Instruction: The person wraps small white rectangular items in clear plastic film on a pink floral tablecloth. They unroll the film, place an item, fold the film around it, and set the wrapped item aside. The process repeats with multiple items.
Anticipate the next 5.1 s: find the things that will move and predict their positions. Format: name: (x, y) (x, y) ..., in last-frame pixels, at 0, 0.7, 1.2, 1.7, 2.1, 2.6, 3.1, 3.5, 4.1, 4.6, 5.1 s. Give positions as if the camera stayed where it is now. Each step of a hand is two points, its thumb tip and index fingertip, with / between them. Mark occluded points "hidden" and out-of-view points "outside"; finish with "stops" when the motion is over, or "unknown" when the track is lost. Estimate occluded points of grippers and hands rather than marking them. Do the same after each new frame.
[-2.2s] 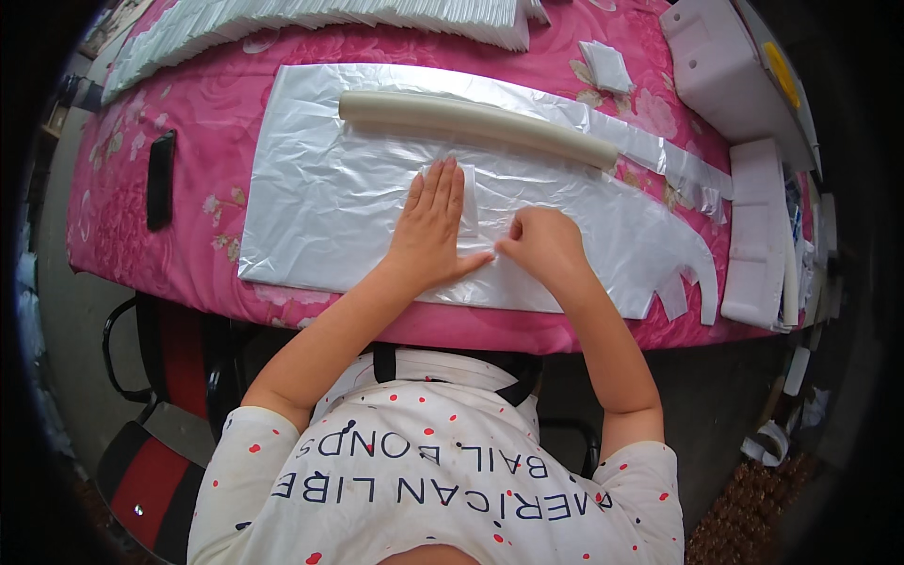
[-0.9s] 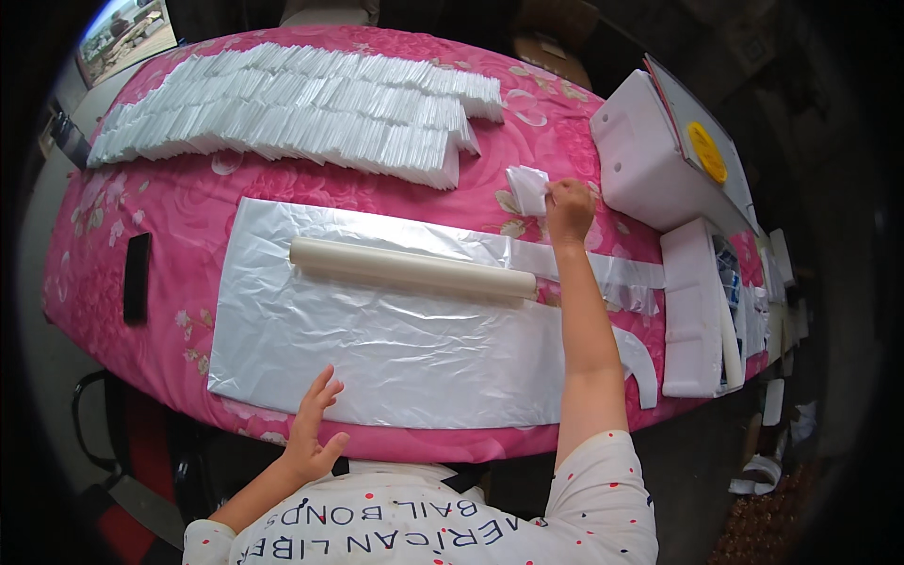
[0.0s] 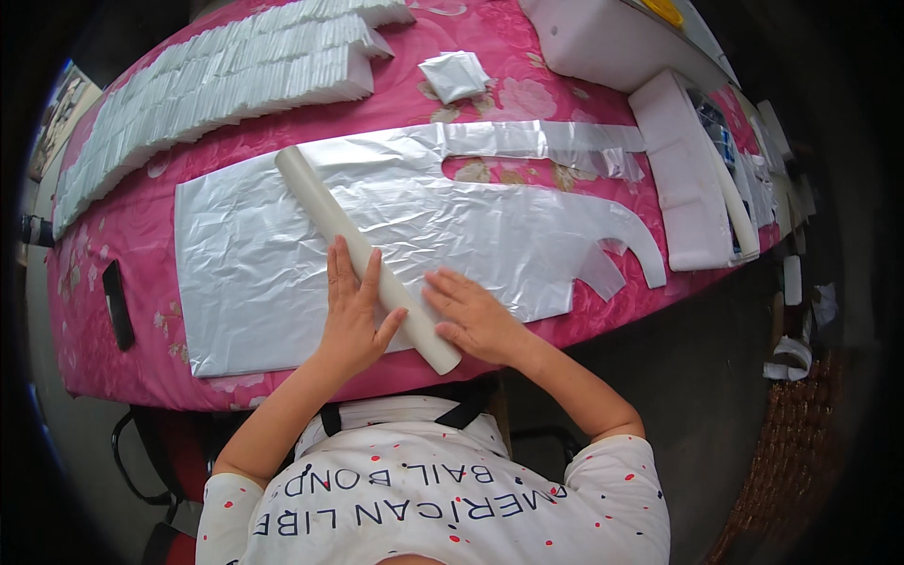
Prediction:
white plastic tube: (367, 261) (429, 270) (435, 272) (429, 268) (428, 269) (445, 270) (438, 267) stops
white plastic apron: (395, 243) (405, 251) (401, 252) (363, 253) (342, 251) (343, 249) (353, 249) (355, 248) (347, 238) (303, 252) (332, 247)
left hand: (400, 312)/(373, 249) (452, 331)/(425, 254) (463, 334)/(441, 259) (279, 294)/(285, 296) (229, 275)/(235, 237) (427, 296)/(421, 249) unknown
right hand: (439, 328)/(430, 287) (617, 229)/(623, 220) (583, 240)/(590, 231) (440, 379)/(463, 346) (437, 386)/(463, 380) (451, 390)/(470, 382) (431, 154)/(430, 176) (596, 109)/(586, 100) (261, 224)/(253, 210) (296, 261)/(284, 205) (465, 196)/(468, 187)

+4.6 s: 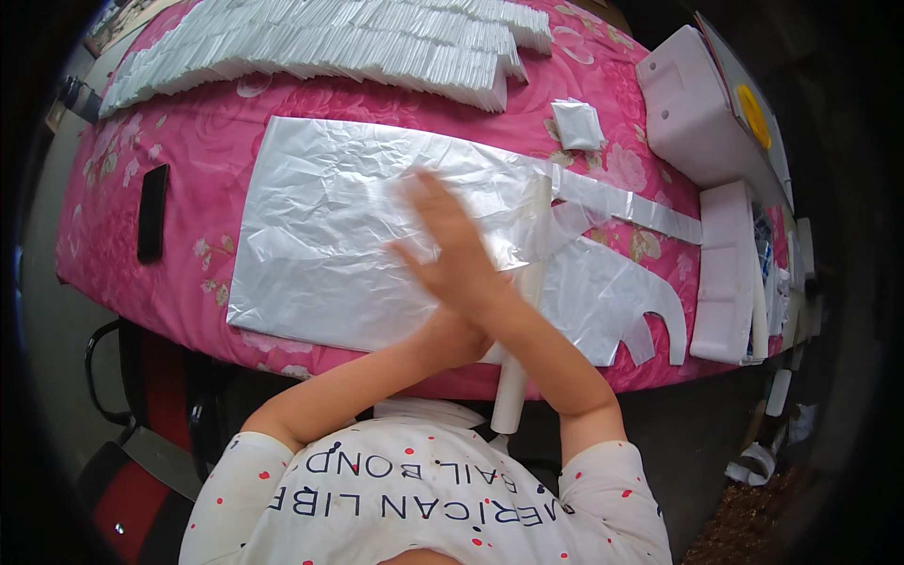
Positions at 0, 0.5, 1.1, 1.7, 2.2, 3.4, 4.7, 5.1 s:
white plastic tube: (528, 294) (528, 294) (526, 300) (340, 279) (267, 242) (384, 275) (362, 334) (345, 402)
white plastic apron: (388, 233) (417, 237) (419, 243) (335, 263) (268, 223) (399, 241) (391, 294) (513, 239)
left hand: (493, 322)/(505, 287) (502, 174)/(514, 179) (481, 172)/(490, 177) (226, 305)/(239, 293) (286, 353)/(237, 316) (357, 359)/(386, 332) (331, 397)/(337, 400) (306, 445)/(313, 436)
right hand: (400, 244)/(413, 186) (556, 238)/(560, 231) (537, 339)/(546, 294) (360, 321)/(340, 276) (246, 258)/(244, 204) (365, 254)/(382, 225) (452, 208)/(451, 212) (587, 172)/(583, 174)

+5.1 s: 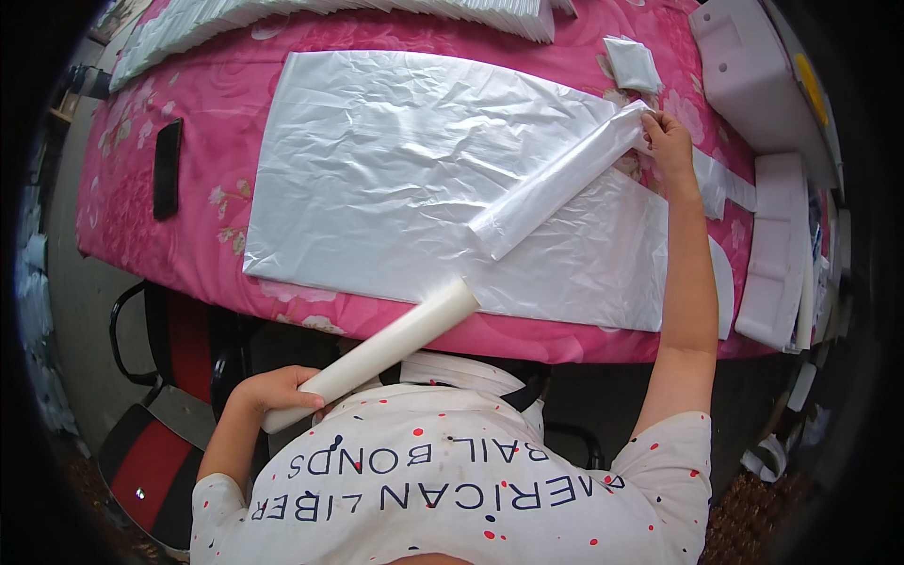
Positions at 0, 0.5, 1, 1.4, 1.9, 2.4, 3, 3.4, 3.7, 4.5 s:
white plastic tube: (373, 356) (448, 252) (450, 243) (533, 187) (497, 262) (492, 106) stops
white plastic apron: (558, 181) (489, 195) (483, 195) (471, 216) (477, 215) (473, 221) (469, 249) (469, 249) (477, 186) (478, 182)
left hand: (328, 404)/(337, 392) (425, 282)/(436, 238) (459, 362)/(476, 295) (474, 365)/(484, 302) (455, 351)/(486, 302) (455, 338)/(487, 311) (434, 349)/(464, 322) (440, 296)/(464, 244) (451, 231)/(444, 184) (455, 237)/(475, 197)
right hand: (639, 113)/(634, 116) (541, 101)/(537, 103) (538, 107)/(551, 91) (556, 220)/(562, 180) (536, 274)/(527, 236) (520, 128)/(512, 92) (489, 282)/(462, 256) (494, 269)/(479, 250) (491, 222)/(494, 232) (503, 223)/(480, 188)

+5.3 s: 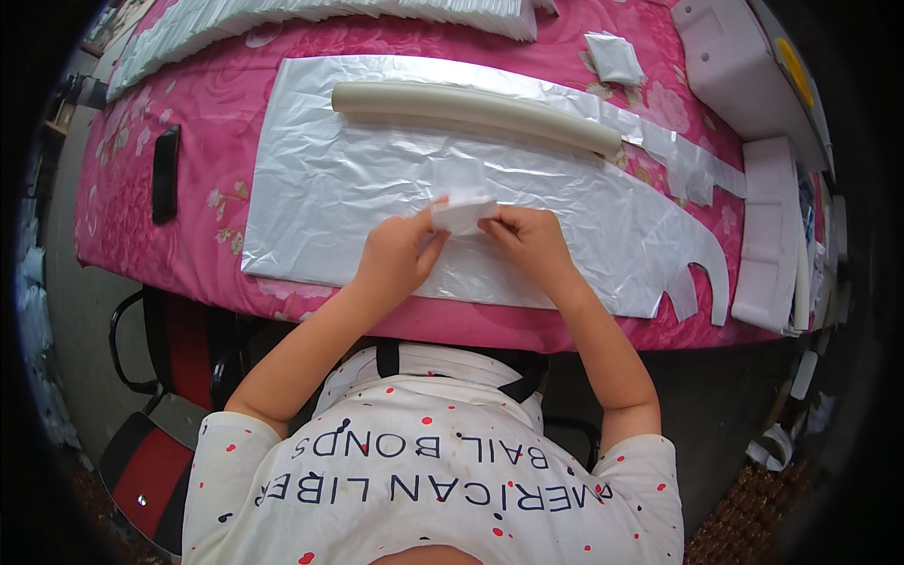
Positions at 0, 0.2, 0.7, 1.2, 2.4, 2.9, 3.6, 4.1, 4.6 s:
white plastic tube: (477, 109) (477, 109) (477, 109) (477, 109) (477, 109) (487, 157) (516, 204) (550, 223) (559, 234)
white plastic apron: (463, 202) (459, 195) (461, 196) (463, 203) (615, 60) stops
white plastic apron: (420, 177) (420, 177) (420, 177) (420, 177) (420, 177) (420, 177) (547, 205) (583, 211) (556, 210)
left hand: (438, 241)/(439, 204) (443, 212)/(422, 166) (487, 234)/(468, 162) (490, 268)/(463, 179) (402, 320)/(395, 262) (444, 294)/(456, 233) (517, 284)/(522, 203) (546, 316)/(561, 240) (552, 325)/(571, 253)
right hand: (487, 222)/(484, 223) (479, 204)/(486, 216) (478, 198)/(487, 215) (512, 252)/(526, 247) (612, 84)/(608, 67) (544, 235)/(554, 195) (689, 263)/(707, 247) (603, 267)/(623, 229) (707, 267)/(716, 258)

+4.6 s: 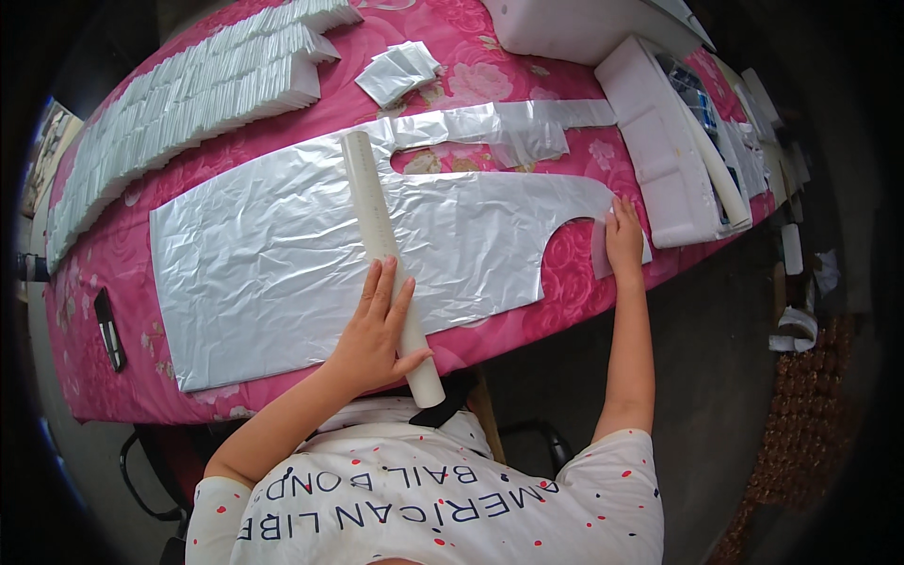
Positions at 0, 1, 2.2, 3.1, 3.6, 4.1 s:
white plastic apron: (395, 243) (357, 256) (320, 267) (331, 260) (318, 258) (306, 259)
left hand: (428, 351)/(411, 279) (435, 351)/(420, 283) (378, 328)/(375, 326) (375, 297)/(380, 298) (190, 311)/(190, 306) (382, 286)/(373, 239)
right hand: (607, 213)/(615, 198) (452, 315)/(476, 260) (392, 373)/(402, 339) (514, 317)/(527, 304) (418, 390)/(443, 379) (422, 394)/(445, 384)

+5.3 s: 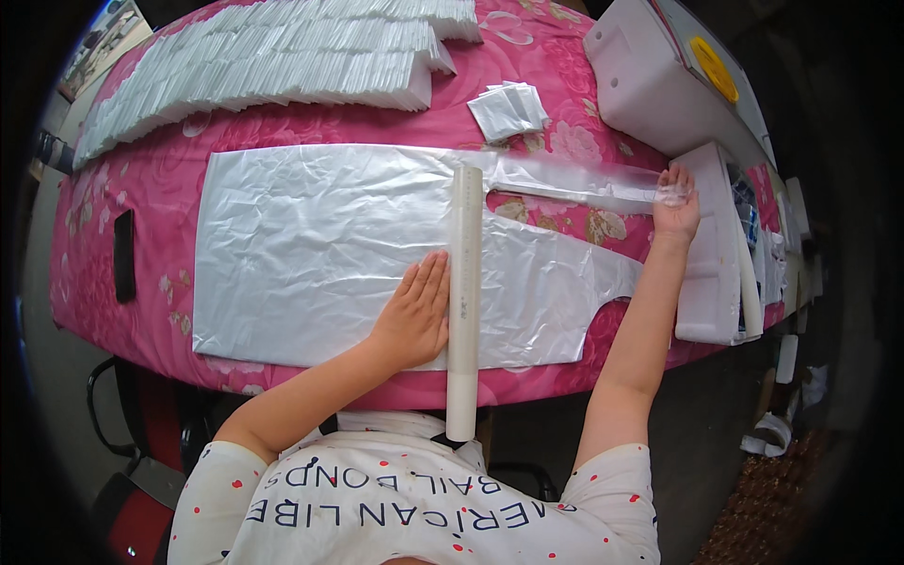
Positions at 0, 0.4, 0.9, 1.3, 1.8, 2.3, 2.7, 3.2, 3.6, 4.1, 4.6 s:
white plastic tube: (465, 299) (465, 299) (465, 299) (467, 300) (401, 295) (242, 294) (225, 283) (280, 290) (313, 319) (306, 350) (301, 355)
white plastic apron: (374, 254) (360, 251) (330, 256) (338, 254) (349, 263) (233, 273) (219, 263) (279, 254) (324, 276) (322, 305) (311, 316)
left hand: (444, 316)/(446, 266) (451, 315)/(455, 265) (450, 311)/(453, 262) (423, 172)/(443, 180) (300, 201)/(318, 192) (194, 372)/(196, 353) (253, 395)/(217, 358) (248, 378)/(300, 364) (284, 367)/(314, 387) (269, 405)/(310, 423) (269, 408)/(314, 425)
right hand: (694, 183)/(689, 167) (262, 231)/(265, 198) (220, 388)/(196, 329) (457, 365)/(459, 320) (354, 374)/(340, 327) (239, 321)/(223, 288) (212, 284)/(217, 229) (254, 248)/(283, 229) (302, 266)/(320, 257) (399, 197)/(399, 191) (363, 244)/(356, 222)

